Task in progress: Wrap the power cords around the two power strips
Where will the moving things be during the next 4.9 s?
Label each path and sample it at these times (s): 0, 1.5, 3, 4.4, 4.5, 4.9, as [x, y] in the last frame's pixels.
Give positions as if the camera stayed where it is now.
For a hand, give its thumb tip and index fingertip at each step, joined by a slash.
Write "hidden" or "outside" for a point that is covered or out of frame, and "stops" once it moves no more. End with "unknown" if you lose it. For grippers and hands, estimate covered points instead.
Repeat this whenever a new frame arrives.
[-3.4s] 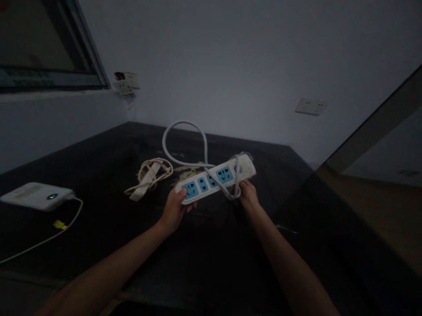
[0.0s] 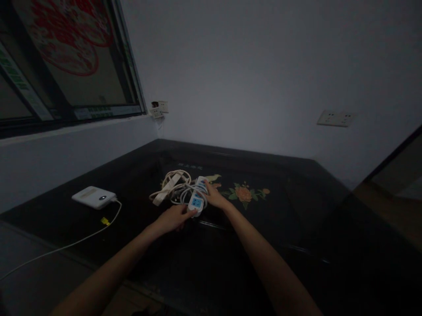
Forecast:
left hand: [198, 210]/[190, 217] [248, 270]/[252, 276] [249, 273]/[252, 280] [248, 274]/[250, 283] stops

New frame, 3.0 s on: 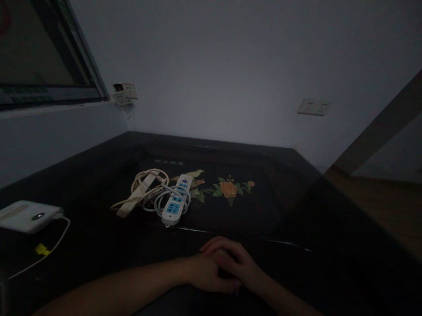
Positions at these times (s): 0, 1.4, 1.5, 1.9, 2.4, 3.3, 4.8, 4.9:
left hand: [236, 286]/[240, 293] [235, 289]/[237, 299] [235, 289]/[237, 299] [236, 290]/[237, 302] [235, 291]/[237, 295] stops

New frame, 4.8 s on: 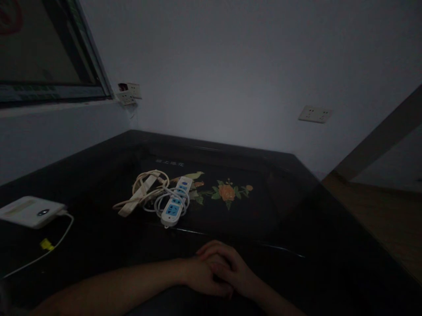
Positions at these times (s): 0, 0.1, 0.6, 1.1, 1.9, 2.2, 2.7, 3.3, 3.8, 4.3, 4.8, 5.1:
white power strip with blue sockets and grey cord: [177, 201] [177, 201] [177, 201] [177, 201] [177, 201] [177, 201] [177, 201] [177, 201] [176, 203] [179, 204] [211, 220] [233, 230]
left hand: [228, 293]/[233, 298] [228, 292]/[233, 298] [229, 292]/[230, 300] [227, 294]/[230, 298] [227, 291]/[229, 299] [228, 292]/[231, 299] [227, 291]/[227, 298] [204, 248]/[204, 257] [165, 216]/[159, 229] [175, 216]/[168, 225] [201, 231]/[196, 236] [216, 236]/[216, 233]
right hand: [213, 268]/[201, 261] [213, 268]/[201, 261] [211, 266]/[201, 261] [211, 266]/[201, 260] [211, 266]/[201, 262] [210, 266]/[201, 261] [212, 268]/[200, 261] [217, 232]/[212, 227] [181, 213]/[187, 195] [186, 206]/[188, 200] [217, 228]/[218, 222] [238, 250]/[237, 240]

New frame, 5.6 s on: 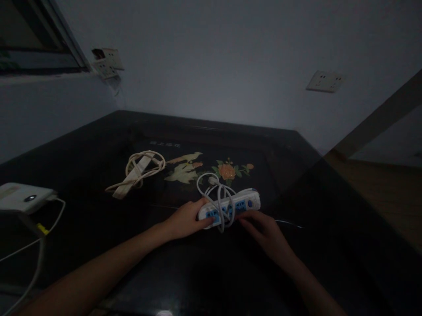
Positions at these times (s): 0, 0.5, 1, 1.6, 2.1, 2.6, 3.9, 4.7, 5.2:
white power strip with blue sockets and grey cord: [229, 208] [226, 210] [224, 213] [228, 210] [230, 209] [232, 209] [234, 216] stops
left hand: [214, 219]/[214, 209] [211, 221]/[211, 208] [211, 222]/[211, 208] [212, 219]/[211, 210] [210, 224]/[208, 218] [210, 202]/[203, 220] [216, 226]/[210, 225] [213, 220]/[205, 227] [213, 219]/[202, 227]
right hand: [241, 221]/[237, 222] [255, 201]/[251, 205] [211, 187]/[224, 190] [264, 199]/[264, 204] [271, 206]/[268, 209] [273, 212]/[272, 213] [264, 221]/[263, 220] [264, 221]/[260, 220] [268, 219]/[260, 220]

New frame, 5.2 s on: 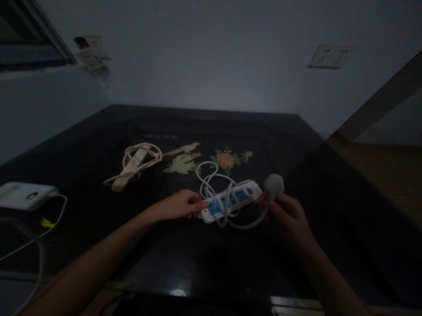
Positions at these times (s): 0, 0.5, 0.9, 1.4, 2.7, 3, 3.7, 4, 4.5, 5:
white power strip with blue sockets and grey cord: [231, 202] [234, 189] [229, 175] [228, 168] [241, 226] [240, 224] [241, 226] [241, 226] [245, 230] [235, 226]
left hand: [211, 205]/[201, 214] [209, 193]/[205, 203] [199, 181]/[197, 192] [196, 179]/[193, 191] [214, 219]/[204, 225] [206, 196]/[198, 206] [260, 186]/[262, 186] [292, 192]/[307, 181] [275, 160]/[285, 140] [248, 164]/[257, 155]
right hand: [265, 201]/[257, 203] [268, 198]/[260, 200] [278, 190]/[273, 198] [278, 182]/[274, 192] [282, 179]/[279, 174] [283, 179]/[283, 173] [288, 179]/[295, 174] [281, 186]/[280, 181] [257, 189]/[254, 189] [237, 193]/[236, 194]

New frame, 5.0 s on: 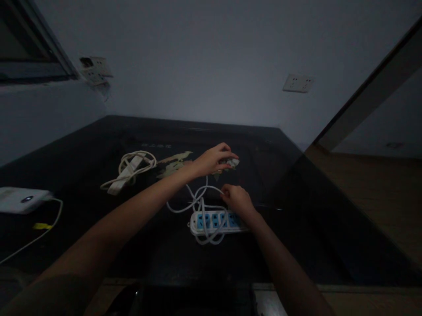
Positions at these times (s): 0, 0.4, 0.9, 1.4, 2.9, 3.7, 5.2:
left hand: [230, 168]/[237, 161] [214, 180]/[223, 185] [219, 184]/[226, 184] [211, 192]/[221, 192] [108, 107]/[111, 98] [201, 165]/[199, 164] [206, 191]/[210, 191]

